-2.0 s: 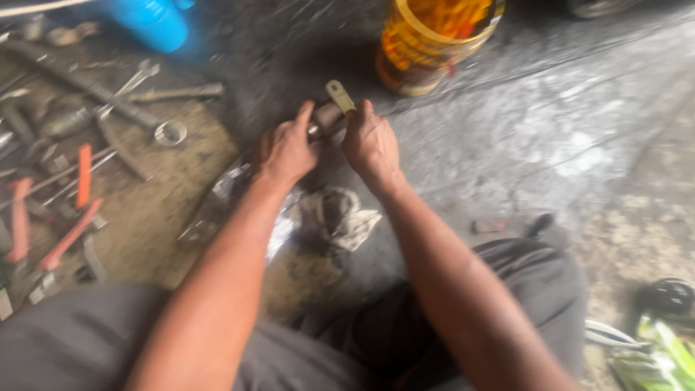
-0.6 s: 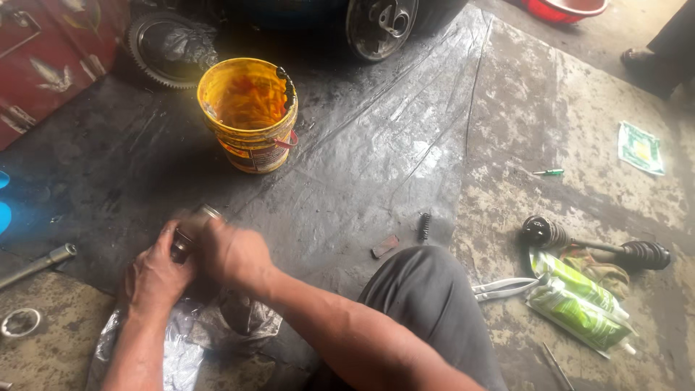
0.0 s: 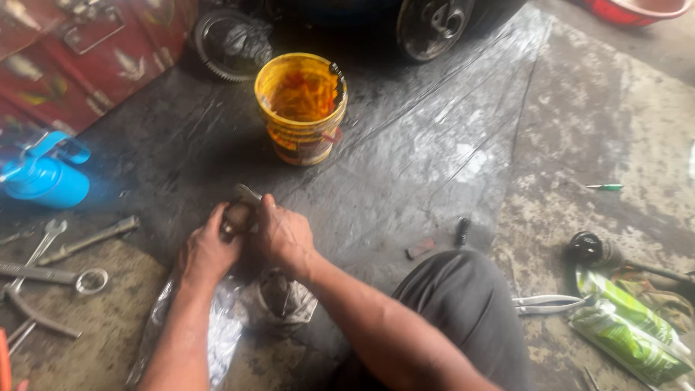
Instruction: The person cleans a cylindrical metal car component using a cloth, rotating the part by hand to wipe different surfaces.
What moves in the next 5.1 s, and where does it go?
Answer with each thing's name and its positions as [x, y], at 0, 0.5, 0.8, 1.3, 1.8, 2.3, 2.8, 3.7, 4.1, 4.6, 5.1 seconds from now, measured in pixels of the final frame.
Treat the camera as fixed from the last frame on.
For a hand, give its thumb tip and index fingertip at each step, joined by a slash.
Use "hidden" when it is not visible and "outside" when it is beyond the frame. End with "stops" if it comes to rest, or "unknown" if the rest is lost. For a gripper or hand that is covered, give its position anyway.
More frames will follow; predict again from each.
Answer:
flat metal blade: [255, 201] [244, 209] [237, 213] [250, 202] [256, 190] [256, 198] [255, 193] [236, 209] [234, 208] [236, 209] [246, 196]
left hand: [237, 231]/[224, 200] [233, 227]/[219, 201] [234, 232]/[213, 203] [238, 233]/[211, 201] [236, 237]/[210, 203] [239, 234]/[208, 203] [238, 235]/[206, 204] [231, 231]/[207, 204] [229, 232]/[206, 202] stops
right hand: [249, 226]/[254, 214] [246, 229]/[251, 219] [244, 226]/[254, 210] [240, 224]/[248, 212] [261, 195]/[267, 193] [259, 206]/[260, 198] [257, 197]/[265, 196] [240, 232]/[245, 218] [239, 226]/[249, 211] [240, 211]/[252, 213] [242, 208]/[252, 203]

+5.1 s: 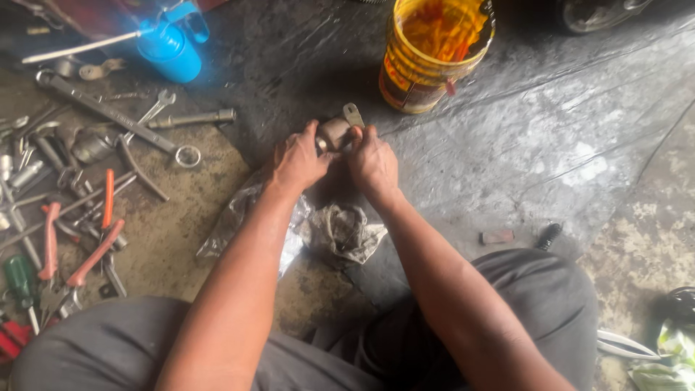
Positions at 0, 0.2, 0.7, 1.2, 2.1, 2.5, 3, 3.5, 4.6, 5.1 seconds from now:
flat metal blade: [357, 124] [353, 125] [348, 130] [338, 136] [359, 126] [346, 133] [344, 134] [380, 156] [396, 171] [396, 171]
dirty cloth rag: [345, 232] [345, 232] [345, 232] [345, 232] [345, 232] [345, 232] [345, 232] [345, 232] [347, 123] [356, 137]
left hand: [331, 156]/[311, 120] [330, 155]/[312, 121] [331, 155]/[313, 120] [329, 150]/[316, 119] [339, 162]/[319, 120] [317, 151]/[327, 123] [315, 145]/[324, 116] [347, 161]/[322, 118] [334, 159]/[319, 120] [323, 156]/[320, 107]
right hand: [351, 134]/[360, 133] [348, 140]/[352, 139] [348, 132]/[355, 138] [347, 137]/[351, 145] [364, 127]/[368, 132] [348, 143]/[360, 144] [357, 138]/[363, 142] [345, 185]/[376, 155] [339, 157]/[340, 135] [342, 157]/[363, 135]

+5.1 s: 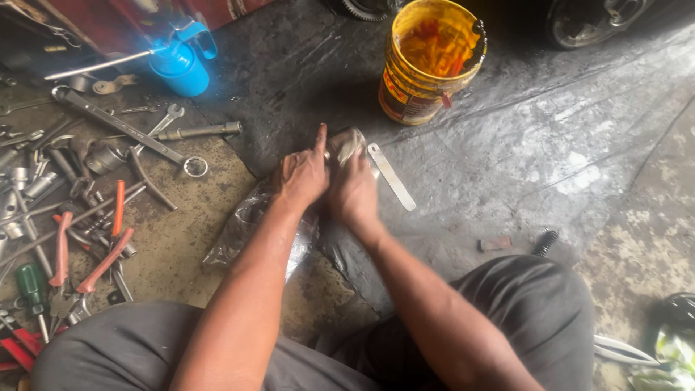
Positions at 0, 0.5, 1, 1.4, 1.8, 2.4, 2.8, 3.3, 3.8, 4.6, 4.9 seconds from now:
dirty cloth rag: [352, 149] [339, 230] [332, 242] stops
small piece of sandpaper: [495, 243] [495, 243] [495, 243] [450, 182] [364, 153] [349, 170] [351, 166] [348, 169] [346, 181] [374, 143] [366, 149]
left hand: [321, 167]/[318, 121] [334, 173]/[331, 120] [342, 166]/[325, 129] [344, 174]/[326, 130] [340, 171]/[325, 132] [342, 169]/[327, 132] [339, 168]/[329, 133] [342, 166]/[331, 131] [341, 172]/[331, 136] [352, 172]/[317, 144] [333, 165]/[319, 140]
right hand: [339, 168]/[359, 147] [314, 218]/[320, 219] [479, 228]/[476, 219] [456, 195]/[451, 182] [366, 156]/[373, 138] [344, 196]/[356, 131] [341, 195]/[354, 128] [341, 190]/[345, 125] [340, 199]/[345, 140] [364, 131]/[370, 121] [353, 133]/[358, 131]

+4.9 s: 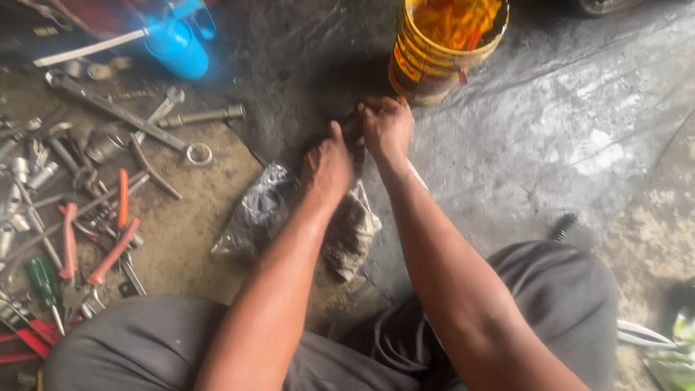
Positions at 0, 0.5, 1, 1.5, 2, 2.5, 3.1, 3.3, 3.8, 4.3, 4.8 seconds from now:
small piece of sandpaper: [381, 131] [368, 140] hidden hidden hidden hidden hidden hidden [363, 157] [368, 151] [373, 145]
left hand: [344, 148]/[329, 122] [344, 151]/[327, 124] [346, 145]/[328, 121] [342, 142]/[329, 115] [338, 139]/[327, 113] [332, 143]/[333, 111] [332, 151]/[329, 113] [343, 154]/[330, 124] [360, 156]/[330, 130] [348, 150]/[332, 127] [354, 151]/[329, 120]
right hand: [366, 114]/[370, 111] [360, 133]/[366, 129] [365, 109]/[376, 117] [371, 116]/[383, 128] [362, 129]/[367, 123] [353, 115]/[357, 108] [344, 122]/[345, 111] [352, 159]/[350, 130] [356, 184]/[367, 116] [347, 166]/[367, 101] [351, 183]/[353, 113]

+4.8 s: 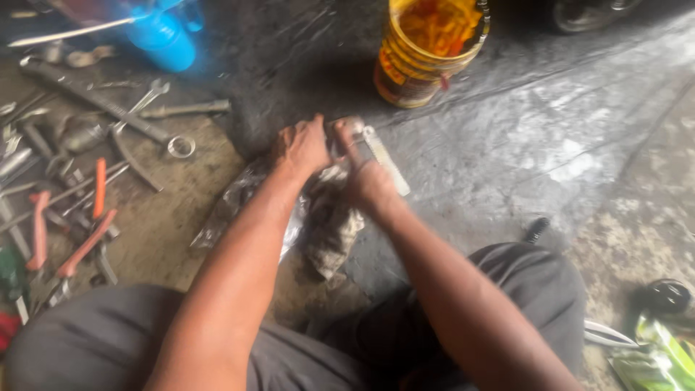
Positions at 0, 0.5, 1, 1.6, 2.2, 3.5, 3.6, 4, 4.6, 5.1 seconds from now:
left hand: [340, 155]/[317, 123] [338, 149]/[321, 125] [333, 142]/[321, 126] [342, 159]/[321, 112] [337, 154]/[323, 116] [338, 147]/[322, 119] [339, 153]/[325, 113] [334, 146]/[326, 117] [344, 154]/[319, 116] [341, 142]/[317, 108]
right hand: [337, 187]/[341, 118] [332, 167]/[354, 103] [340, 190]/[350, 126] [322, 184]/[330, 118] [346, 150]/[347, 132] [343, 188]/[334, 155] [339, 194]/[335, 162] [338, 191]/[332, 175] [342, 194]/[351, 176] [344, 186]/[341, 158]

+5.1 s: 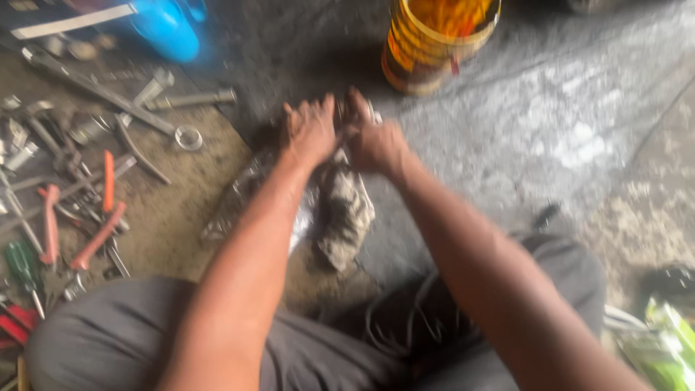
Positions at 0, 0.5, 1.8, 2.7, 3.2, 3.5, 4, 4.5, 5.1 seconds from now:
left hand: [350, 132]/[326, 98] [356, 140]/[330, 102] [342, 134]/[344, 96] [350, 140]/[344, 97] [348, 141]/[344, 96] [356, 141]/[345, 102] [336, 142]/[346, 98] [347, 146]/[346, 108] [351, 144]/[342, 101]
right hand: [354, 175]/[351, 148] [353, 180]/[354, 151] [348, 142]/[350, 122] [351, 124]/[348, 115] [355, 109]/[357, 100] [356, 106]/[361, 110] [356, 107]/[361, 105] [351, 129]/[352, 123] [360, 112]/[364, 105]

